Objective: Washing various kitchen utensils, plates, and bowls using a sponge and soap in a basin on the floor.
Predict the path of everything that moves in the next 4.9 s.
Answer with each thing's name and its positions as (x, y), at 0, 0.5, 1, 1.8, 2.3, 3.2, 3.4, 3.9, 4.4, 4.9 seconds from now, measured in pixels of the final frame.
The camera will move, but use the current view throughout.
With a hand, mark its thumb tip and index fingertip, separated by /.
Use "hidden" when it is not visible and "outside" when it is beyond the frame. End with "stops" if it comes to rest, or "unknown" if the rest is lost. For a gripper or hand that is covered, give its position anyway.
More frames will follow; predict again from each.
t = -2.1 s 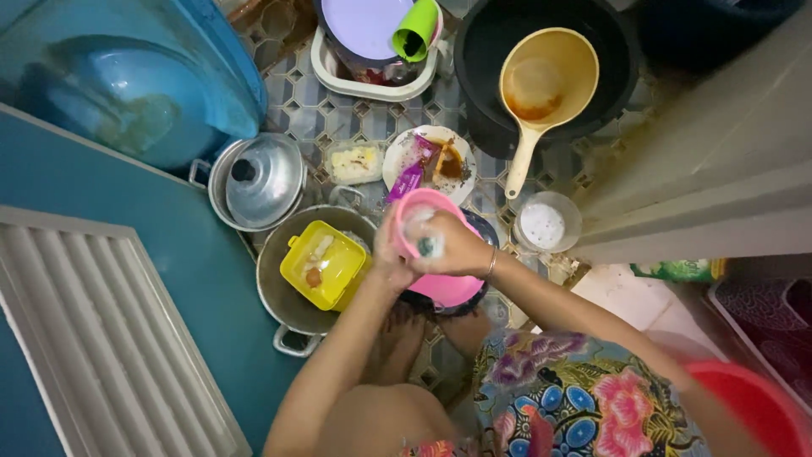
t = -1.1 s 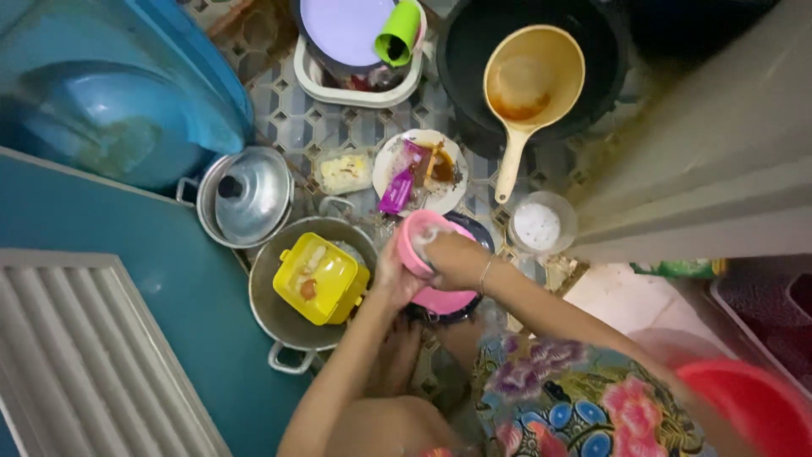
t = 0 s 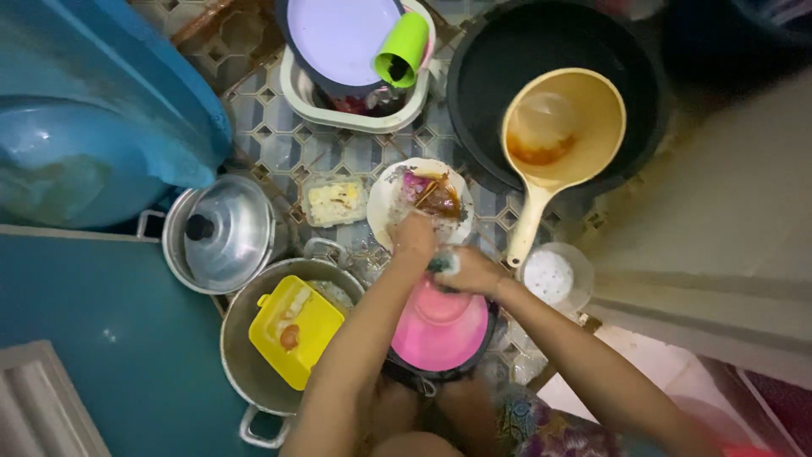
green sponge: (443, 263) (430, 253) (418, 263) (430, 255) (439, 259) (475, 250) (477, 255) (477, 254) (550, 269) (451, 292)
white floral plate: (421, 203) (421, 203) (421, 203) (421, 203) (421, 203) (422, 202) (424, 207) (422, 205) (458, 247) (429, 249)
purple snack wrapper: (417, 192) (350, 183) (328, 186) (319, 203) stops
metal spoon: hidden hidden hidden (403, 273) (405, 319) (428, 302) (428, 302) (428, 302) hidden hidden
left hand: (422, 230)/(419, 228) (335, 186)/(331, 190) (333, 207)/(330, 205) (409, 237)/(430, 248) (408, 276)/(436, 286) (410, 242)/(401, 249) (403, 232)/(402, 229) (408, 230)/(411, 215) (432, 275)/(443, 257) (417, 294)/(423, 272)
right hand: (436, 281)/(432, 267) (425, 270)/(424, 253) (422, 280)/(410, 249) (413, 270)/(411, 241) (429, 235)/(429, 234) (460, 227)/(471, 221) (461, 234)/(466, 231) (466, 233)/(477, 230) (534, 284)/(552, 263) (449, 300)/(449, 261)

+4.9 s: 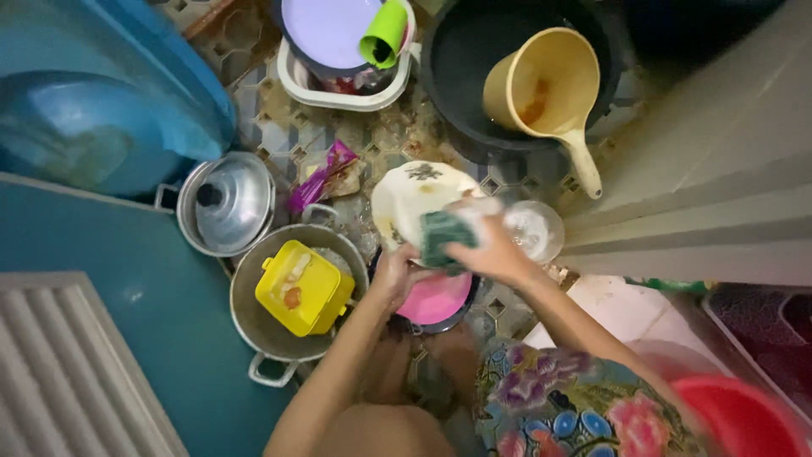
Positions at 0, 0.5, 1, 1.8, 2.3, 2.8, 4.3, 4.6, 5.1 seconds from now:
small pink bowl: hidden hidden hidden hidden hidden hidden (454, 256) (452, 252) (427, 276)
green sponge: (445, 239) (393, 256) (408, 278) (451, 240) (402, 244) (470, 219) (482, 275) (486, 272) (464, 282)
white floral plate: (425, 209) (410, 227) (402, 238) (404, 232) (413, 244) (400, 227) (373, 223) (417, 256) (435, 277)
metal spoon: hidden hidden hidden hidden hidden hidden (434, 266) (435, 263) (403, 299)
left hand: (414, 249)/(420, 233) (393, 268)/(403, 258) (357, 248)/(377, 242) (350, 223)/(365, 213) (363, 226)/(381, 233) (338, 223)/(364, 208) (348, 214)/(344, 211) (390, 235)/(385, 225) (307, 276)/(308, 270)
right hand: (444, 245)/(444, 211) (405, 260)/(394, 249) (408, 302)/(376, 258) (417, 258)/(424, 228) (385, 244)/(378, 229) (431, 191)/(424, 194) (481, 259)/(506, 256) (481, 258)/(506, 253) (446, 272)/(471, 266)

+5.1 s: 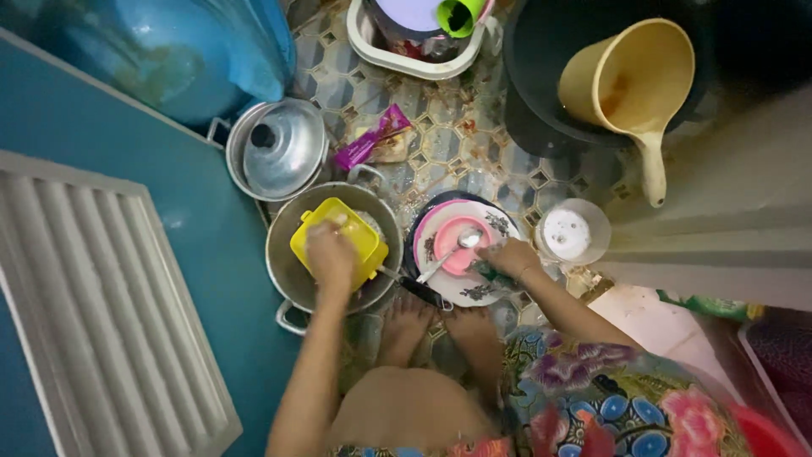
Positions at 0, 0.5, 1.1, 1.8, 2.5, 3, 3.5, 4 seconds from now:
green sponge: (490, 269) (516, 265) (581, 219) stops
yellow plastic container: (339, 242) (339, 242) (374, 251) (382, 230) (438, 153) (449, 154) (464, 135) (465, 115)
food scraps: (331, 243) (332, 245) (376, 233) (346, 133) (385, 126) hidden hidden hidden
left hand: (344, 234)/(346, 228) (364, 244)/(341, 225) (397, 232)/(390, 221) (360, 141)/(353, 135) (385, 122)/(387, 121) (460, 164)/(463, 156) (447, 194)/(439, 180) (428, 142)/(411, 129)
right hand: (477, 254)/(501, 254) (505, 247)/(529, 242) (415, 232)/(427, 222) (433, 237)/(434, 229) (499, 195)/(495, 182) (498, 190)/(497, 172) (505, 176)/(510, 168) (506, 157)/(514, 146)

